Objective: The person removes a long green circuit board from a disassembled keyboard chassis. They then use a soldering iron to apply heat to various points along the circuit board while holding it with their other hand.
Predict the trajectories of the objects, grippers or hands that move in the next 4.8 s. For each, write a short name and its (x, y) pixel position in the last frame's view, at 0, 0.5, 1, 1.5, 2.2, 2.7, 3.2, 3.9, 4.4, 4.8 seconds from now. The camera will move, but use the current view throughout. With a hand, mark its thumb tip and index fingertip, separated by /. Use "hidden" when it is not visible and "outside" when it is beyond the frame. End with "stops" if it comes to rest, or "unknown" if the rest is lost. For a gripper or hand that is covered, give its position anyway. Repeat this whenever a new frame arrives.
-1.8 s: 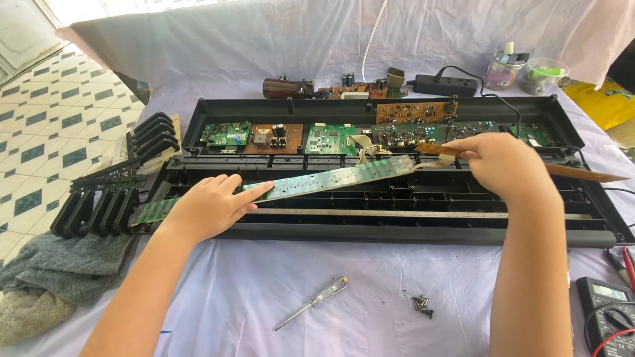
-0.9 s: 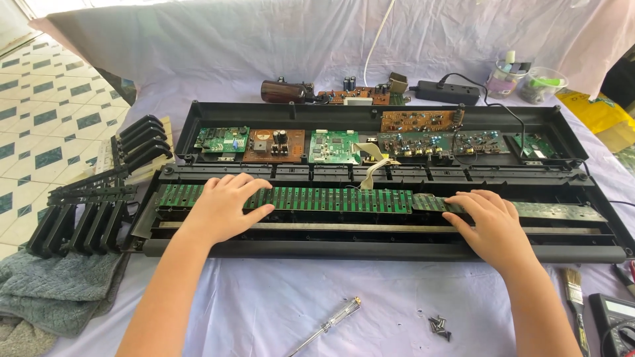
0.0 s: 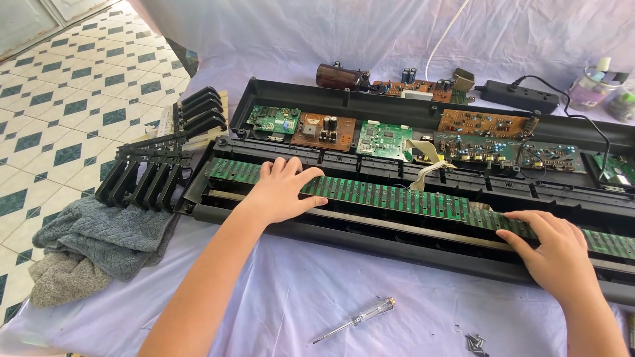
left hand: (326, 198)/(320, 176) (327, 197)/(325, 175) (328, 198)/(326, 176) (330, 198)/(328, 178) (330, 201)/(327, 179) (238, 168)/(234, 172) (232, 181)/(236, 175) (214, 181)/(237, 170) (225, 188)/(241, 169) (302, 200)/(302, 176)

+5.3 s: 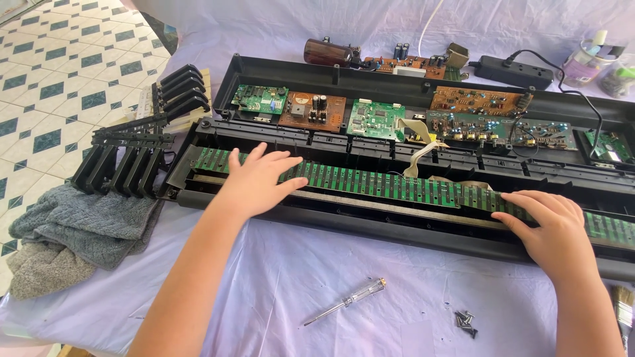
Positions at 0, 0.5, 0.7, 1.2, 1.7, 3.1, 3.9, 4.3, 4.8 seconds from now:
shorter green circuit board with brown back: (562, 216) (557, 223) (557, 226) (555, 227) (553, 225) (569, 228) (572, 211) stops
left hand: (305, 178)/(301, 159) (314, 176)/(321, 165) (312, 174)/(316, 165) (311, 175)/(316, 167) (310, 174)/(317, 166) (410, 198)/(409, 177) (413, 196)/(410, 177) (410, 192)/(420, 179) (419, 197)/(418, 177)
right hand: (501, 219)/(506, 198) (494, 220)/(500, 198) (494, 219)/(501, 199) (494, 218)/(500, 199) (494, 217)/(501, 199) (497, 214)/(503, 197) (512, 218)/(503, 200) (513, 216)/(503, 198) (517, 215)/(494, 201)

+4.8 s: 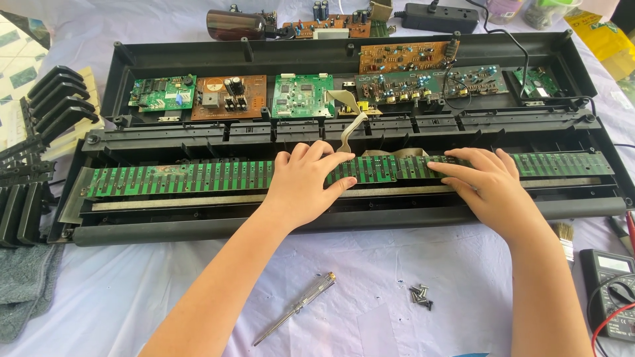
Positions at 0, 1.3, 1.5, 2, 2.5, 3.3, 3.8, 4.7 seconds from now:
left hand: (353, 180)/(351, 157) (353, 180)/(353, 157) (353, 180)/(352, 157) (351, 181)/(353, 157) (351, 180)/(353, 156) (324, 180)/(326, 174) (283, 194)/(284, 161) (252, 187)/(248, 155)
right hand: (453, 179)/(430, 167) (446, 181)/(433, 168) (482, 153)/(472, 151) (501, 153)/(492, 162) (531, 149)/(546, 152) (523, 152)/(518, 178) (455, 186)/(455, 167) (462, 178)/(450, 160)

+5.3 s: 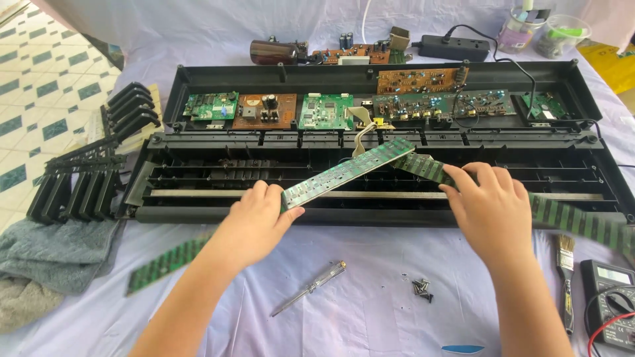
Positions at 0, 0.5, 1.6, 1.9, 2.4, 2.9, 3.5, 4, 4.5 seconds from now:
long green circuit board: (283, 202) (331, 228) (346, 221) (345, 222) (338, 237) (342, 232) (340, 234) (345, 232) (352, 222)
shorter green circuit board with brown back: (516, 201) (480, 242) (483, 240) (472, 248) (454, 259) (491, 240) stops
left hand: (300, 209)/(278, 211) (340, 229)/(324, 236) (324, 232)/(328, 244) (332, 238)/(336, 240) stops
right hand: (447, 190)/(450, 169) (429, 203)/(445, 182) (430, 197)/(454, 185) (422, 193)/(449, 192) (412, 200)/(442, 196) (419, 288)/(416, 275) (402, 268)/(420, 267) (402, 243)/(419, 247) (416, 246)/(434, 242)

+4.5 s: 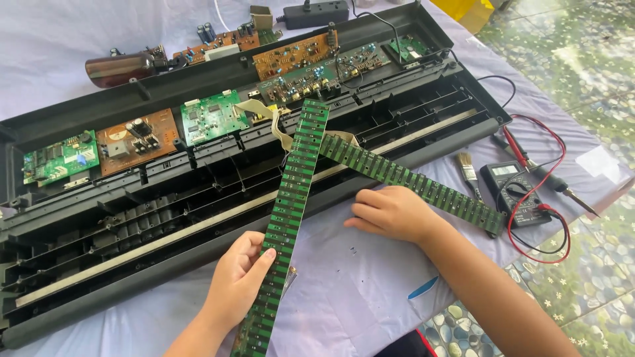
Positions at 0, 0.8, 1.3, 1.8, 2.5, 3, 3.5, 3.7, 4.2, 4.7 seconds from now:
long green circuit board: (282, 228) (279, 231) (275, 237) (271, 245) (264, 244) (275, 225) (279, 218) stops
soldering iron: (552, 181) (552, 178) (575, 142) (605, 93) (360, 127) (366, 115) (357, 118) (360, 117) (359, 120) (358, 123)
red multimeter probe with lead: (516, 148) (516, 148) (513, 137) (510, 128) stops
left hand: (272, 251)/(279, 253) (266, 250)/(274, 258) (263, 252)/(271, 261) (263, 253)/(270, 260) (266, 265)/(261, 254) (266, 260)/(271, 252) (266, 260)/(268, 255) stops
right hand: (351, 221)/(365, 211) (550, 186)/(554, 174) unknown

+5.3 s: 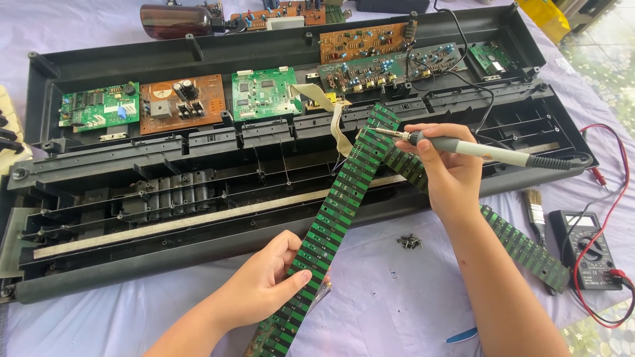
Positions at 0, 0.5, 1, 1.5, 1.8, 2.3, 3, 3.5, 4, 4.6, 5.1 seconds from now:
left hand: (309, 273)/(309, 268) (309, 274)/(312, 266) (310, 274)/(312, 266) (309, 274)/(311, 266) (303, 267)/(306, 260) (304, 264)/(311, 255) (307, 266)/(309, 259) stops
right hand: (421, 141)/(425, 136) (439, 131)/(445, 122) (435, 137)/(434, 130) (427, 140)/(423, 133) (434, 143)/(433, 132) (429, 144)/(427, 133) (430, 142)/(426, 132) (425, 147)/(419, 140) (425, 143)/(421, 132) (423, 144)/(419, 141) (428, 139)/(428, 131)

